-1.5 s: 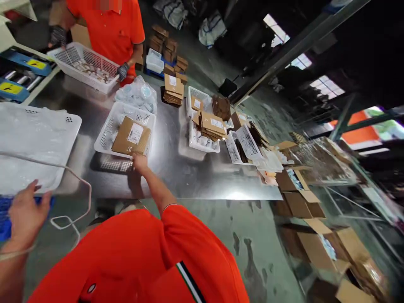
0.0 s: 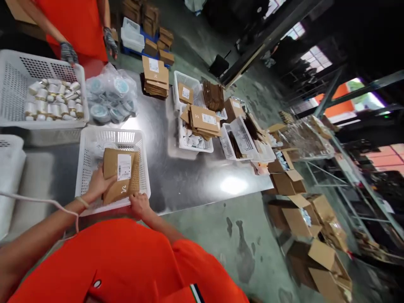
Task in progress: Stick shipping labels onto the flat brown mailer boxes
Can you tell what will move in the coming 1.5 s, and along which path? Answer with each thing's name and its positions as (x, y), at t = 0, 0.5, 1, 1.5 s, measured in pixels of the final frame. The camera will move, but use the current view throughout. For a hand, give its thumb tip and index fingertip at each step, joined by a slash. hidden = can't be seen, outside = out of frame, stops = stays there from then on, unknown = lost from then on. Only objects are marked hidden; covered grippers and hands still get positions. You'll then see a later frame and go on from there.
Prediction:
white perforated plastic basket: (112, 168) (124, 175) (127, 168) (130, 163)
stack of flat brown mailer boxes with label: (121, 175) (124, 171) (134, 151) (140, 151)
left hand: (117, 175)/(107, 165) (117, 172)/(109, 162) (132, 157)/(125, 145) (137, 157)/(129, 146)
right hand: (130, 200)/(130, 200) (135, 205)/(136, 204) (140, 194)/(142, 193) (145, 194)/(145, 192)

